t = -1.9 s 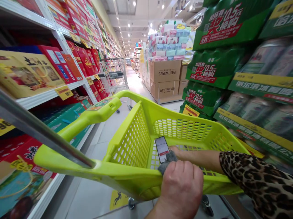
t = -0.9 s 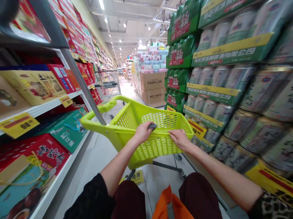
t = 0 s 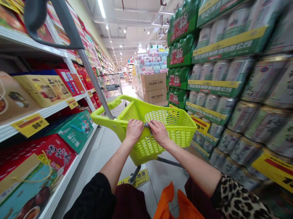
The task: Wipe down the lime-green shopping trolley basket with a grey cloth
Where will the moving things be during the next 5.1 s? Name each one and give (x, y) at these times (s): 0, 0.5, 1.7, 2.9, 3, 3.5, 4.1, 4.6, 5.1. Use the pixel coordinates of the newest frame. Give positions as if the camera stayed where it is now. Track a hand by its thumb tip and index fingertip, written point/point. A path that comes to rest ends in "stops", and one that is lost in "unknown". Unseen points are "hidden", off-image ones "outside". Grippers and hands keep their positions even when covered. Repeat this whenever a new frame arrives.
grey cloth: (147, 125) (164, 126) (188, 122) (190, 123) (184, 122) (180, 121) (174, 122) (180, 122) (171, 121)
left hand: (144, 126)/(144, 126) (145, 125)/(145, 125) (144, 126)/(147, 121) stops
right hand: (151, 129)/(147, 123) (166, 128)/(162, 123) (180, 130)/(182, 121) (182, 131)/(183, 121) (176, 132)/(177, 121) (178, 132)/(175, 121) (176, 128)/(170, 120) (183, 127)/(179, 120) (172, 125)/(168, 120)

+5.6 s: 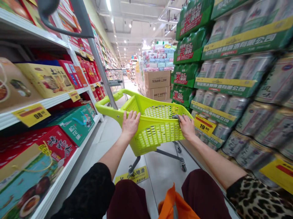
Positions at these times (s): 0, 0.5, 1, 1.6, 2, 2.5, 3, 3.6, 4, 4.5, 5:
lime-green shopping trolley: (147, 120) (147, 121) (149, 120) (148, 120) (147, 121) (151, 118) (152, 119) (153, 119) (152, 119) (153, 115) (153, 118)
grey cloth: (178, 118) (161, 118) (156, 117) (163, 118) (146, 116) (161, 118) (152, 115) (126, 108) (144, 115) (149, 114) (153, 116)
left hand: (137, 120)/(140, 114) (140, 123)/(140, 113) (143, 126)/(142, 113) (139, 125)/(142, 114) (139, 123)/(141, 112) (119, 119)/(120, 108) (122, 113)/(121, 105) (121, 114)/(120, 105) (121, 114)/(119, 105) (123, 113)/(119, 104) (125, 114)/(121, 105)
right hand: (181, 121)/(178, 116) (164, 122)/(161, 116) (157, 120)/(155, 114) (163, 121)/(161, 116) (147, 119)/(146, 115) (164, 121)/(161, 115) (154, 120)/(153, 114) (127, 114)/(125, 108) (146, 117)/(144, 112) (152, 117)/(149, 113) (155, 117)/(152, 113)

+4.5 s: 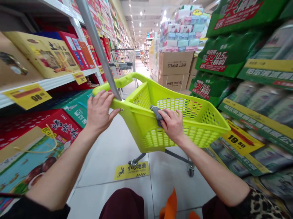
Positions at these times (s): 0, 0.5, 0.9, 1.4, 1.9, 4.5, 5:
lime-green shopping trolley: (163, 117) (163, 121) (165, 125) (165, 122) (163, 126) (159, 127) (156, 126)
grey cloth: (157, 114) (163, 117) (169, 122) (179, 123) (176, 123) (201, 126) (199, 126)
left hand: (120, 108)/(115, 95) (121, 112)/(117, 97) (122, 118)/(116, 97) (151, 126)/(154, 113) (155, 130)/(158, 116) unknown
right hand: (161, 119)/(158, 112) (166, 120)/(162, 112) (169, 122)/(164, 114) (183, 125)/(178, 117) (181, 128)/(176, 120) (206, 129)/(202, 121) (204, 129)/(201, 121)

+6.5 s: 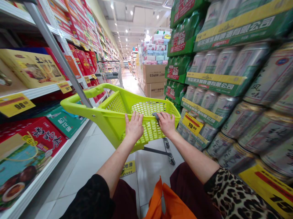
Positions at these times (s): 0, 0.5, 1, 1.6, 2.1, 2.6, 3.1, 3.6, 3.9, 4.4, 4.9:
grey cloth: (156, 116) (169, 116) (168, 116) (161, 117) (159, 118) (171, 118) (168, 118) (152, 117) (166, 118) (157, 118) (148, 118)
right hand: (159, 120)/(156, 114) (172, 119)/(170, 113) (171, 120)/(169, 113) (162, 114)/(162, 109) (160, 113)/(159, 112) (172, 116)/(171, 113) (169, 117)/(169, 112) (151, 119)/(153, 112) (167, 118)/(167, 112) (158, 119)/(158, 112) (148, 120)/(150, 112)

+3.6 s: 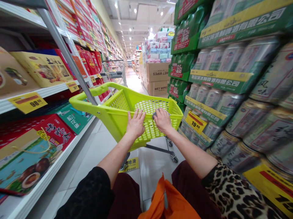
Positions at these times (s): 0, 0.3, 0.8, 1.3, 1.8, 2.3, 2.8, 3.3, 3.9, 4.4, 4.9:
grey cloth: (155, 115) (169, 116) (159, 116) (150, 116) (156, 116) (162, 116) (144, 113) (132, 113) (127, 113) (110, 109) (130, 111)
left hand: (143, 125)/(146, 113) (143, 124)/(146, 112) (142, 124)/(145, 113) (143, 124)/(146, 113) (159, 117)/(160, 108) (160, 118)/(162, 115) (144, 117)/(147, 114) (130, 117)/(133, 113) (125, 117)/(130, 113) (110, 112)/(113, 107) (130, 115)/(133, 111)
right hand: (154, 116)/(155, 110) (170, 116)/(170, 110) (160, 117)/(161, 110) (150, 117)/(152, 109) (156, 119)/(158, 107) (164, 121)/(166, 112) (160, 122)/(161, 112) (155, 124)/(153, 114) (146, 124)/(145, 113) (149, 124)/(148, 113) (151, 124)/(149, 113)

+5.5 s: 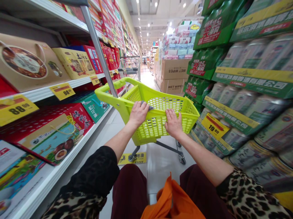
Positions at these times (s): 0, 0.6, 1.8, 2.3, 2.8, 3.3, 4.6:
grey cloth: (147, 107) (149, 107) (155, 111) (171, 113) (174, 112) (170, 111) (142, 120)
left hand: (147, 109)/(149, 106) (148, 109)/(149, 106) (153, 115)/(154, 102) (149, 118)/(152, 107) (147, 117)/(151, 106) (137, 109)/(144, 104) (138, 110)/(143, 105)
right hand: (166, 122)/(165, 110) (167, 122)/(165, 111) (153, 115)/(155, 105) (172, 116)/(170, 109) (176, 115)/(175, 108) (174, 114)/(171, 107) (143, 124)/(138, 122)

